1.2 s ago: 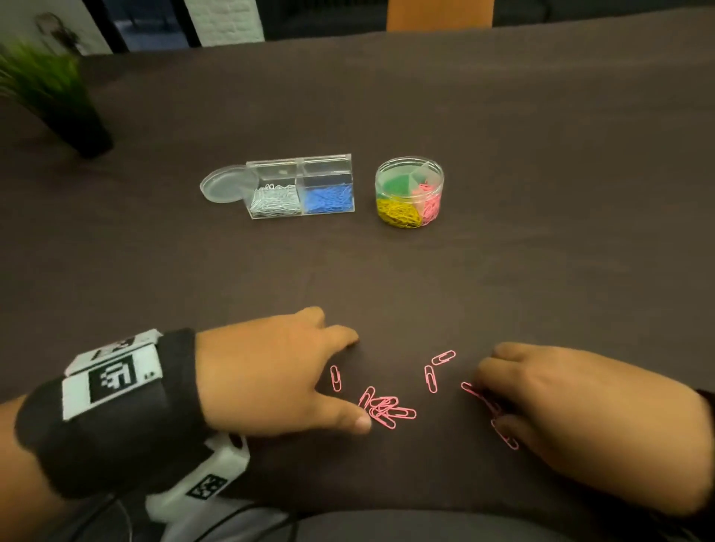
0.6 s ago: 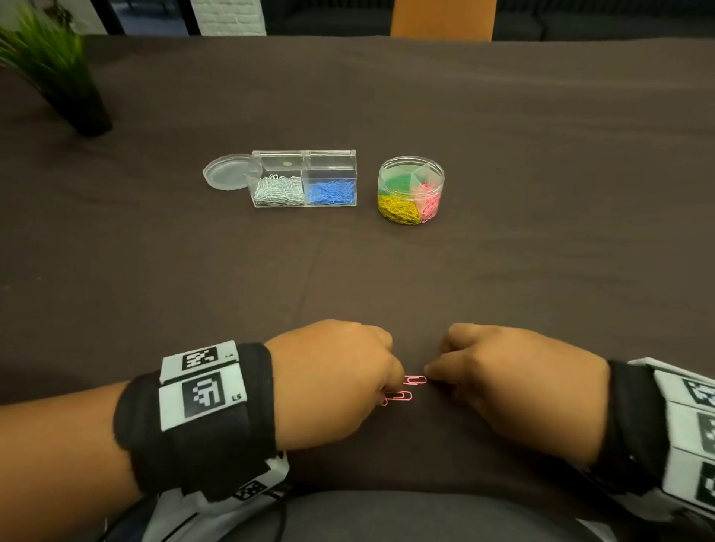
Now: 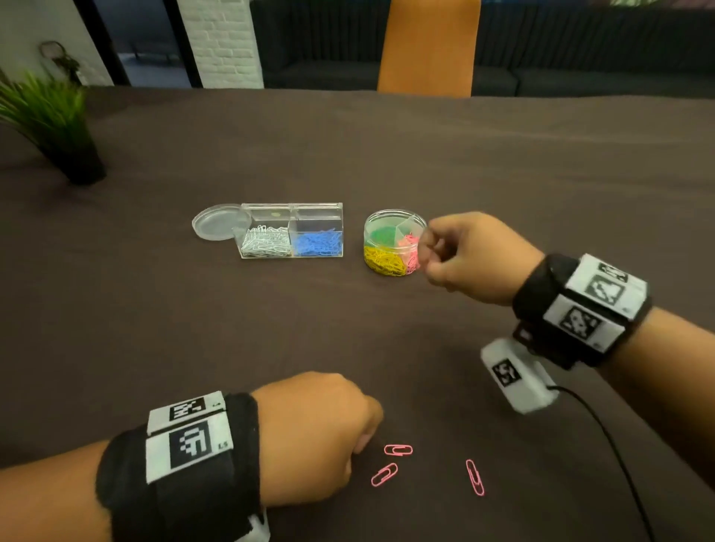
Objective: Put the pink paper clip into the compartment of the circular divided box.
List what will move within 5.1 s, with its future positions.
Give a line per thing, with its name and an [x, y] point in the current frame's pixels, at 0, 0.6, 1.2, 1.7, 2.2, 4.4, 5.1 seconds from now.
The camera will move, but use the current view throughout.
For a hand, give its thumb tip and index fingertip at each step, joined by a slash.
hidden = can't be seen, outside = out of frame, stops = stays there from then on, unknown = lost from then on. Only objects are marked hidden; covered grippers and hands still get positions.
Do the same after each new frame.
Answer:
pink paper clip: [339, 430] [339, 430] [339, 430] [335, 451] [382, 460] hidden hidden
pink paper clip: [398, 449] [398, 449] [398, 449] [406, 448] [415, 447] hidden hidden
pink paper clip: [384, 475] [384, 475] [384, 475] [384, 475] [389, 465] [376, 458] [377, 461]
pink paper clip: [475, 477] [475, 477] [475, 477] [411, 466] [420, 464] hidden hidden
left hand: [344, 443]/[357, 437] [374, 267]/[376, 258] [414, 217]/[422, 221] [370, 458]/[357, 410] [392, 470]/[401, 441] [417, 266]/[420, 261] [366, 270]/[370, 269]
right hand: [433, 272]/[429, 267] [420, 210]/[424, 211] [489, 469]/[436, 414] [409, 471]/[369, 453] [415, 467]/[406, 446] [418, 236]/[415, 223] [399, 449]/[355, 453]

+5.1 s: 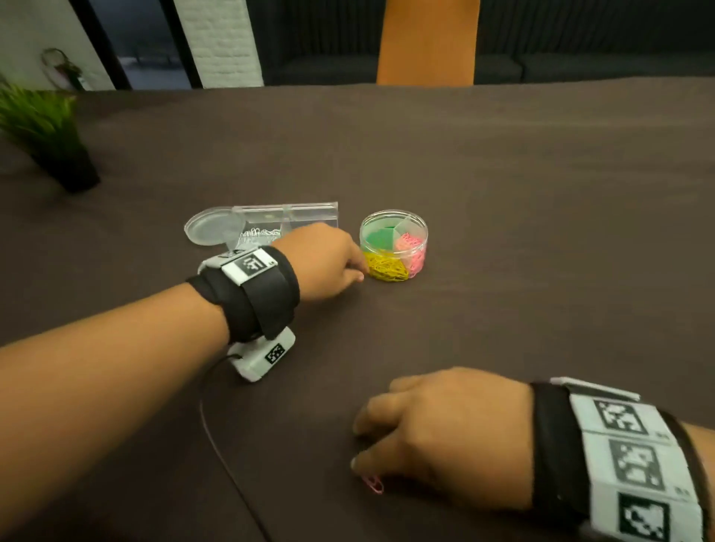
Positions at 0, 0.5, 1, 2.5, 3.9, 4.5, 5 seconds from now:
pink paper clip: [373, 483] [384, 468] hidden hidden hidden hidden hidden
round clear plastic lid: [213, 226] [213, 226] [213, 226] [331, 163] [379, 223] [379, 223] [370, 222]
round divided clear box: [393, 246] [393, 246] [393, 246] [389, 247] [380, 245] [380, 245] [374, 241]
left hand: [361, 274]/[367, 272] [354, 251]/[376, 234] [362, 243]/[382, 239] [354, 164]/[312, 143] [243, 194]/[237, 212] [222, 193]/[253, 177] [261, 239]/[289, 207]
right hand: [396, 472]/[348, 476] [388, 459]/[381, 451] [400, 340]/[395, 339] [383, 263]/[403, 205] [340, 197]/[350, 189] [340, 179]/[326, 153] [369, 242]/[375, 215]

